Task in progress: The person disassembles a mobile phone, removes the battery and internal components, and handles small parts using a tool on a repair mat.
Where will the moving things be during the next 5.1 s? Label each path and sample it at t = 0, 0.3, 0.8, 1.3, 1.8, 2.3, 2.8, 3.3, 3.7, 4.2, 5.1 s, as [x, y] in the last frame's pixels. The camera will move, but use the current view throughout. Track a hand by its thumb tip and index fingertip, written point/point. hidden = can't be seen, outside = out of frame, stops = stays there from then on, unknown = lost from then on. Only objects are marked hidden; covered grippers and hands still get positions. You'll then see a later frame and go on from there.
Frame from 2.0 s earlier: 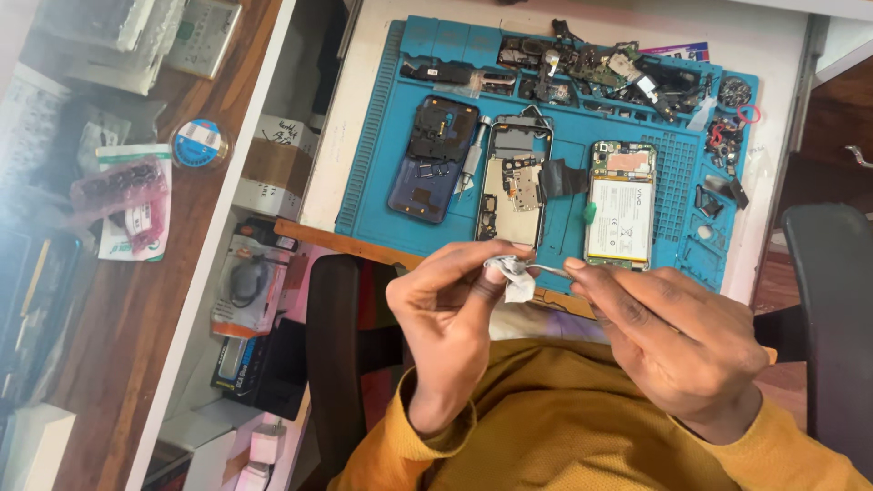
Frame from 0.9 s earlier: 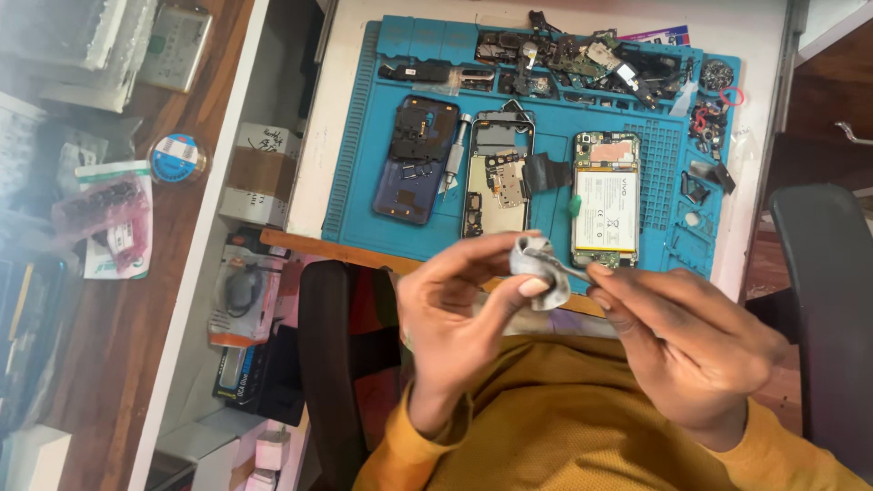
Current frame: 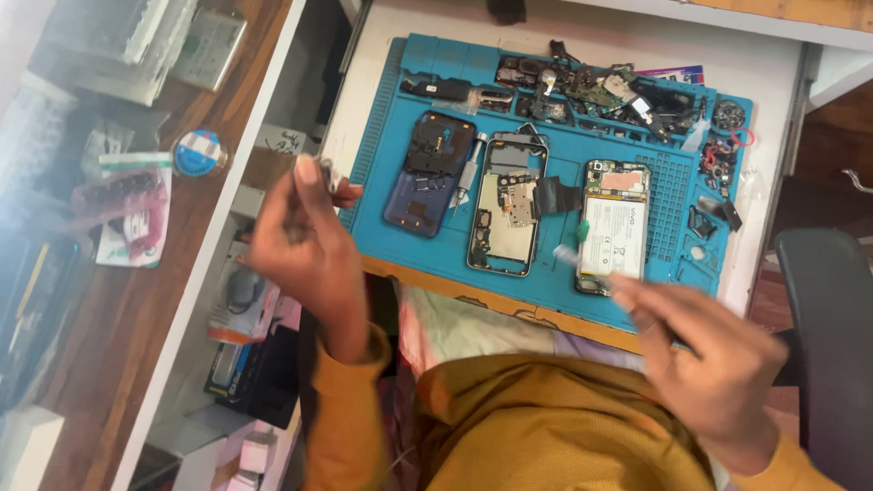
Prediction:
crumpled white-grey wipe: [322, 177] [340, 184] [345, 185] [378, 196] [363, 180] [357, 164] [354, 234] [334, 234] stops
thin metal pry tool: [600, 277] [725, 160] [587, 181] [576, 201] [575, 206] [568, 217] [560, 220] [560, 225] [554, 239] [538, 250] [547, 278]
left hand: [306, 168]/[329, 169] [329, 177]/[335, 179] [346, 188]/[340, 175] [372, 188]/[365, 184] [351, 187]/[353, 168] [356, 180]/[349, 149] [358, 185]/[343, 184] [373, 190]/[358, 159] [416, 209]/[414, 206] [521, 265]/[522, 225] [504, 277]/[502, 266]
right hand: [625, 293]/[623, 274] [739, 176]/[736, 159] [603, 189]/[595, 170] [591, 215]/[577, 196] [592, 220]/[575, 198] [583, 232]/[567, 210] [565, 233]/[563, 215] [564, 239]/[563, 221] [555, 251]/[546, 231] [557, 267]/[550, 241] [582, 281]/[559, 262]

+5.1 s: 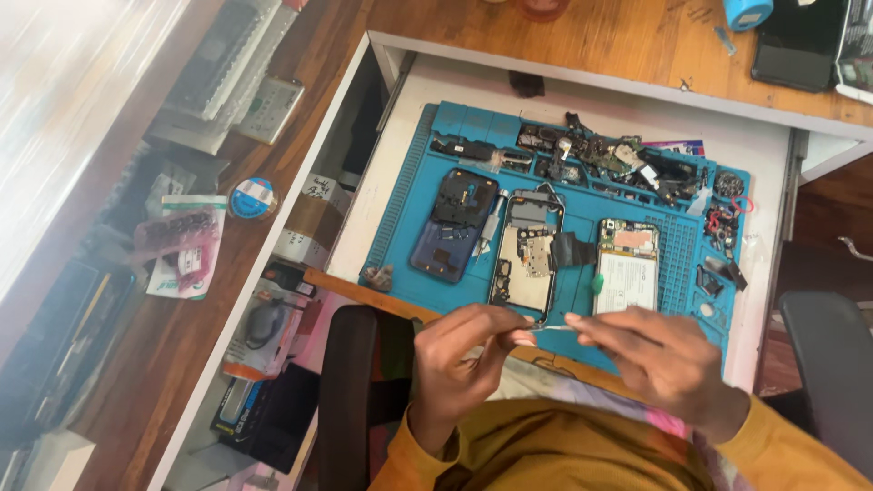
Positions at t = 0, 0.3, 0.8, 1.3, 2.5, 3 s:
thin metal pry tool: [562, 327] [560, 325] [557, 328] [605, 257] [582, 296] [573, 309]
left hand: [524, 324]/[523, 314] [511, 307]/[525, 315] [487, 272]/[466, 270] [488, 274]/[477, 271] [549, 286]/[551, 267] [528, 300]/[530, 281]
right hand: [594, 332]/[573, 313] [585, 337]/[575, 311] [573, 342]/[566, 317] [621, 277]/[617, 258] [591, 315]/[587, 290] [599, 330]/[579, 311]

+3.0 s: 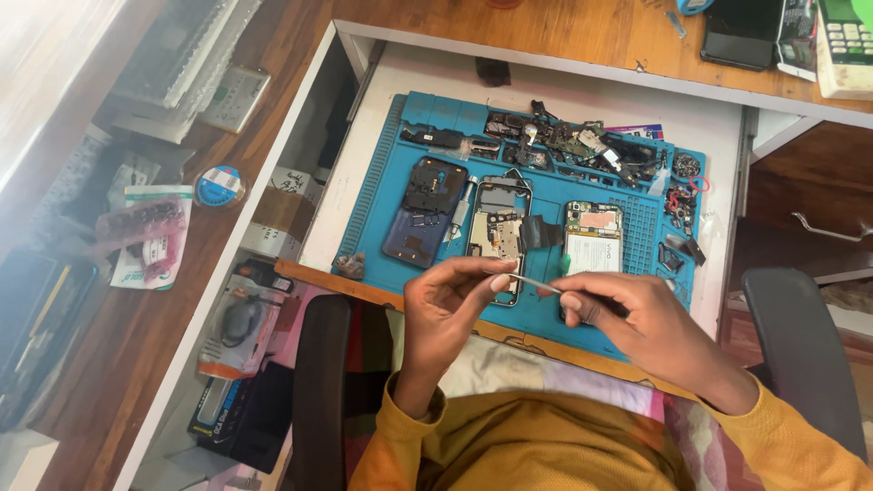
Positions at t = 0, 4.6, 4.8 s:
thin metal pry tool: [546, 286] [572, 2] [572, 2]
left hand: [502, 278]/[503, 260] [511, 263]/[519, 245] [514, 256]/[522, 237]
right hand: [571, 305]/[552, 288] outside outside

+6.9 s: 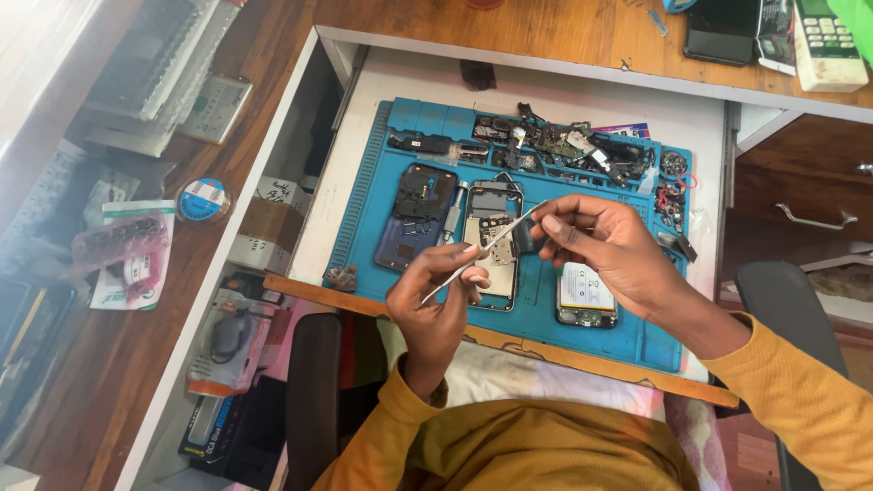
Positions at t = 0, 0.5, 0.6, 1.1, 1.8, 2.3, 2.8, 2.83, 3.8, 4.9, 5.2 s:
thin metal pry tool: [484, 251] [512, 268] [525, 273] [578, 294] [656, 341] [660, 334] [660, 395] [659, 396] hidden [653, 340] hidden
left hand: [471, 261]/[471, 251] [511, 288]/[501, 274] [532, 299]/[516, 281] [568, 339]/[590, 319] [645, 393]/[654, 377] [666, 408]/[658, 393] [654, 412]/[648, 395] [657, 415]/[649, 397] [665, 418]/[657, 407] [671, 438]/[650, 399] [656, 424]/[649, 401]
right hand: [554, 225]/[536, 222] [553, 227]/[533, 219] [548, 235]/[523, 225] [594, 252]/[571, 255] [636, 291]/[631, 303] [602, 229]/[580, 219] [569, 289]/[533, 315] [571, 289]/[535, 317] [553, 326]/[589, 339] [674, 214]/[635, 254] [569, 301]/[572, 333]

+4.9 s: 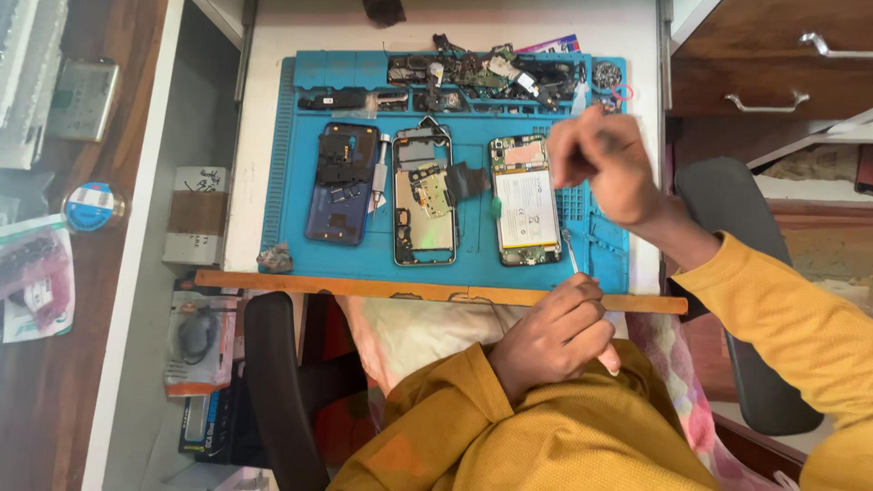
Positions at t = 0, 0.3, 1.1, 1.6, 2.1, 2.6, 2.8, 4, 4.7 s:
thin metal pry tool: [578, 276] hidden hidden [572, 283] hidden hidden hidden [474, 222] [548, 229]
left hand: [623, 365]/[599, 331] [609, 354]/[599, 332] [613, 367]/[591, 339] [616, 369]/[597, 341] [612, 365]/[591, 341] [609, 370]/[589, 340] [608, 364]/[591, 339] [386, 262]/[398, 207] [552, 321]/[560, 281]
right hand: [597, 128]/[571, 179] [496, 246]/[515, 275] [494, 255]/[541, 273] [654, 83]/[630, 160] [493, 250]/[541, 272] [502, 243]/[542, 261] [510, 234]/[541, 260] [549, 198]/[531, 208] [575, 162]/[538, 182]

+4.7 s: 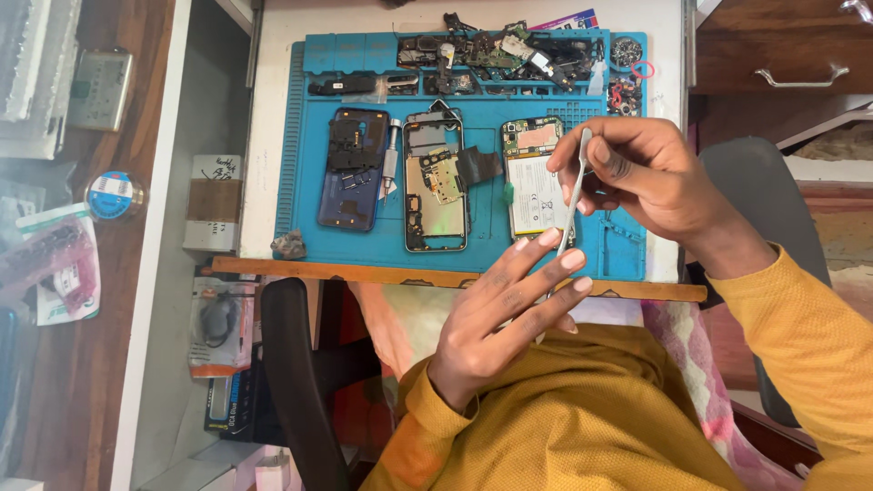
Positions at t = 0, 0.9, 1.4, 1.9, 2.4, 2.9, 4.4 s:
thin metal pry tool: [570, 218] [547, 209] [480, 254] [460, 248] [437, 251] [537, 255] [618, 308]
opened phone with white battery: [536, 183] [536, 183] [536, 183] [536, 183] [515, 161] stops
left hand: [573, 314]/[583, 273] [532, 299]/[551, 278] [502, 297]/[500, 278] [474, 277]/[469, 266] [432, 261]/[428, 256] [547, 301]/[544, 280] [622, 327]/[628, 313]
right hand: [600, 146]/[559, 168] [556, 204]/[539, 213] [557, 165]/[547, 185] [561, 258]/[581, 143] [525, 231]/[542, 128] [596, 156]/[598, 115] [515, 159]/[505, 133]

